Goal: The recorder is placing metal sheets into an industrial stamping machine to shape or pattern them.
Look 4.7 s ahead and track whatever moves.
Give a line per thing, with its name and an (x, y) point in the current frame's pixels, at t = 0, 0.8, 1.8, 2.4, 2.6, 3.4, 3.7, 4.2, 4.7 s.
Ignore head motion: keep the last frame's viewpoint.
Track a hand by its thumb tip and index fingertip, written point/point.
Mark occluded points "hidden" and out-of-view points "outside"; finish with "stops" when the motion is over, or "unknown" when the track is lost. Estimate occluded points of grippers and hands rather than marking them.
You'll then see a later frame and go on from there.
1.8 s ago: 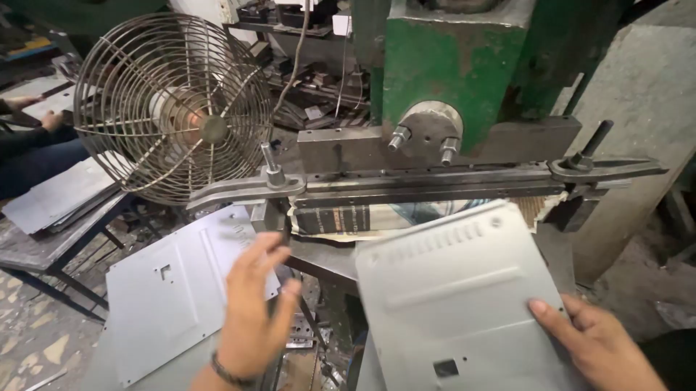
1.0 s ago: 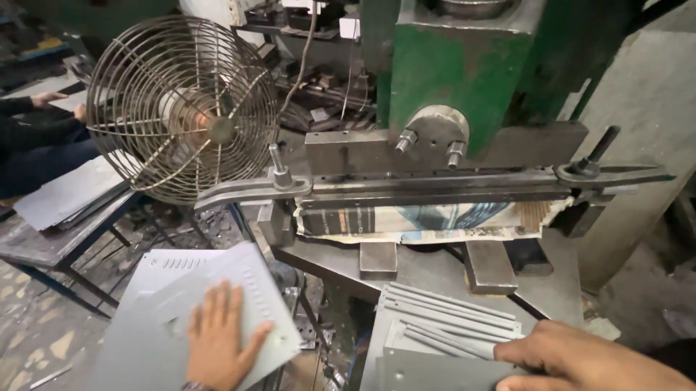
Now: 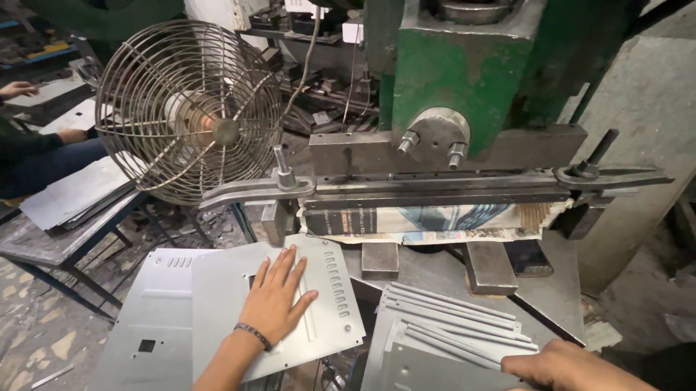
grey louvered metal sheet: (451, 374) (456, 374) (449, 377) (475, 383) (468, 382) (458, 374) (430, 372) (449, 347) (449, 347)
grey louvered metal sheet: (272, 310) (282, 332) (281, 333) (270, 333) (267, 341) (228, 376) (231, 379) (224, 388) (227, 389)
left hand: (314, 295)/(301, 258) (311, 313)/(292, 277) (284, 314)/(263, 262) (267, 311)/(262, 286) (249, 325)/(255, 282) (153, 334)/(131, 331) (152, 303)/(140, 298) (160, 293)/(150, 293) (154, 296)/(145, 296)
right hand: (532, 389)/(513, 364) (527, 387)/(522, 379) outside outside outside/(539, 389) (624, 362)/(604, 342) (585, 332)/(572, 313) (539, 310)/(535, 294) (308, 388)/(314, 367)

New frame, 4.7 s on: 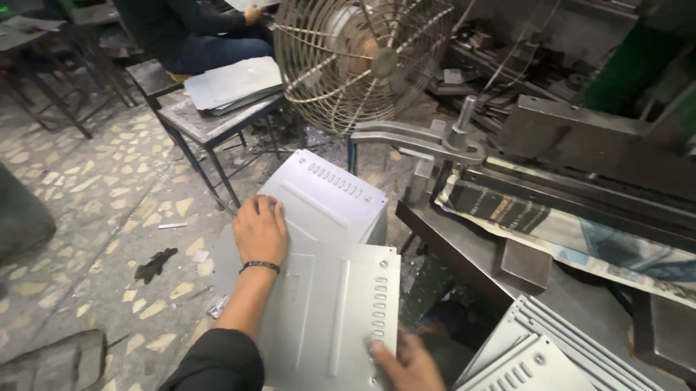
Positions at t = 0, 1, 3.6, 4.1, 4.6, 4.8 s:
grey louvered metal sheet: (533, 375) hidden outside (563, 383) (595, 332) (618, 317)
grey louvered metal sheet: (315, 315) (283, 241) (471, 287) stops
left hand: (280, 206)/(272, 202) (288, 230)/(244, 220) outside/(424, 372) unknown
right hand: (378, 347)/(386, 330) (344, 222)/(365, 180) unknown

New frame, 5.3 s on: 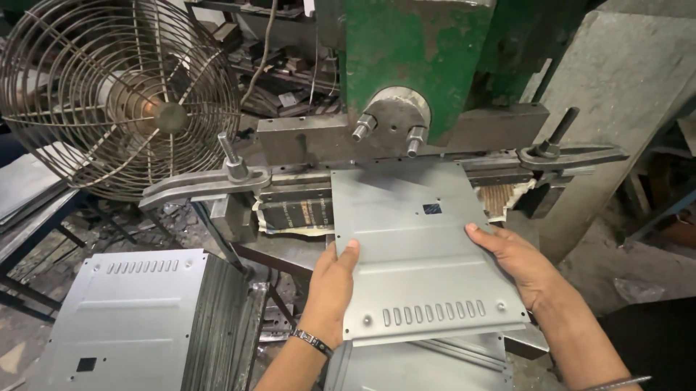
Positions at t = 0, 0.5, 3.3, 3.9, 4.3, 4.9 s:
grey louvered metal sheet: (419, 250) (423, 249) (470, 378) stops
grey louvered metal sheet: (125, 331) (125, 331) (129, 336) (132, 336) (124, 331) (306, 294)
left hand: (354, 241)/(365, 233) (355, 242)/(367, 236) (100, 354)/(43, 370) (102, 356)/(44, 370) (95, 355)/(52, 372) (233, 314)/(236, 303)
right hand: (469, 227)/(457, 233) (470, 228)/(459, 232) outside/(195, 385) (193, 388)/(200, 388) (181, 380)/(194, 381) (368, 292)/(360, 283)

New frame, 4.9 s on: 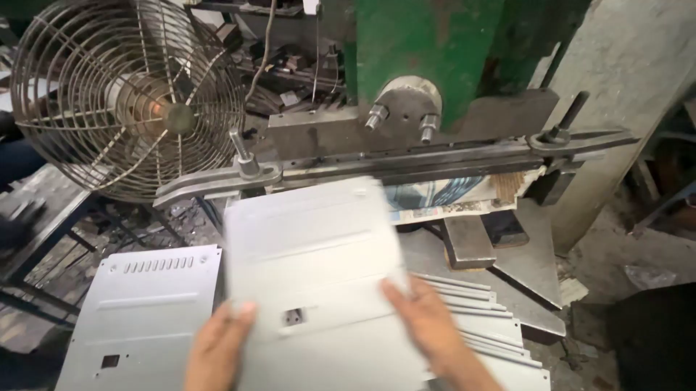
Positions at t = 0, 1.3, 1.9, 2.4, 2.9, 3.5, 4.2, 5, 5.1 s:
grey louvered metal sheet: (321, 288) (446, 239) (394, 327) (438, 248) (437, 241) (442, 244) (453, 367) stops
left hand: (248, 310)/(251, 299) (385, 234)/(384, 232) (388, 281)/(392, 257) (375, 238)/(384, 239) (376, 231)/(385, 232) (368, 242)/(370, 234) (50, 333)/(40, 351) (124, 332)/(76, 331) (125, 332)/(76, 331)
right hand: (383, 284)/(373, 276) (500, 211)/(509, 210) (458, 323)/(472, 323) (508, 221)/(493, 228) (503, 208)/(498, 213) (517, 221)/(507, 225) (296, 364)/(289, 360) outside/(216, 370) outside/(220, 370)

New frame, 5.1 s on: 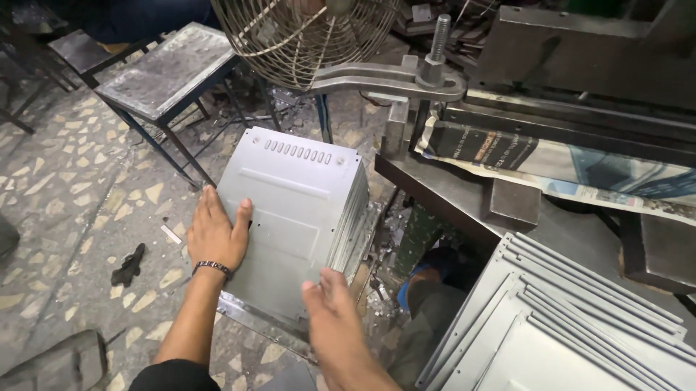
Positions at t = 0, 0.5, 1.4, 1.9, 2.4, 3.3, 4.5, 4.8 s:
grey louvered metal sheet: (283, 223) (279, 224) (328, 235) (668, 248) outside outside (666, 241) (665, 239)
left hand: (246, 205)/(206, 188) (246, 204)/(205, 188) (288, 232)/(246, 203) (552, 194)/(539, 202) (583, 192)/(583, 197) (613, 287)/(589, 245) (568, 172)/(539, 195) (567, 171)/(541, 192)
right hand: (307, 286)/(320, 272) (329, 286)/(323, 275) (378, 261)/(365, 246) outside outside outside outside outside

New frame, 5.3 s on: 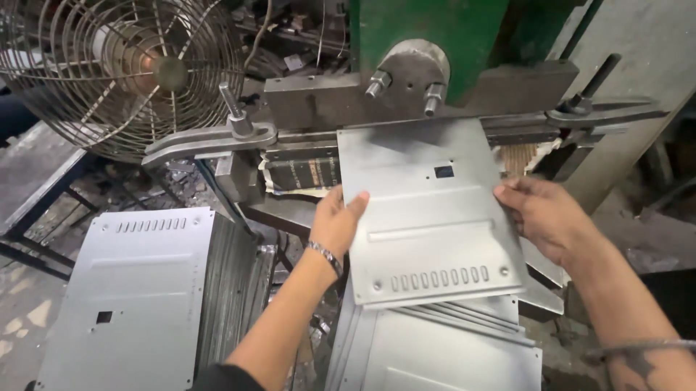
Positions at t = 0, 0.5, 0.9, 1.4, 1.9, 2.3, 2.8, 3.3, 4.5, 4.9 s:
grey louvered metal sheet: (424, 212) (429, 344) stops
grey louvered metal sheet: (136, 296) (136, 296) (136, 296) (186, 311) (404, 238) (437, 220) (436, 216) (420, 286) (434, 214) (434, 220)
left hand: (366, 192)/(364, 191) (293, 269)/(294, 252) (85, 281)/(65, 287) (191, 311)/(148, 298) (336, 226)/(347, 217) (370, 199)/(382, 201) (369, 201)/(377, 202) (376, 323)/(382, 294) (362, 183)/(367, 196) (362, 184)/(369, 197)
right hand: (502, 184)/(496, 186) (613, 293)/(603, 299) (323, 315)/(314, 314) (240, 315)/(242, 309) (474, 234)/(469, 243) (496, 206)/(487, 215) (496, 206)/(485, 215) (406, 255)/(398, 191) (487, 178)/(479, 187) (484, 180)/(477, 188)

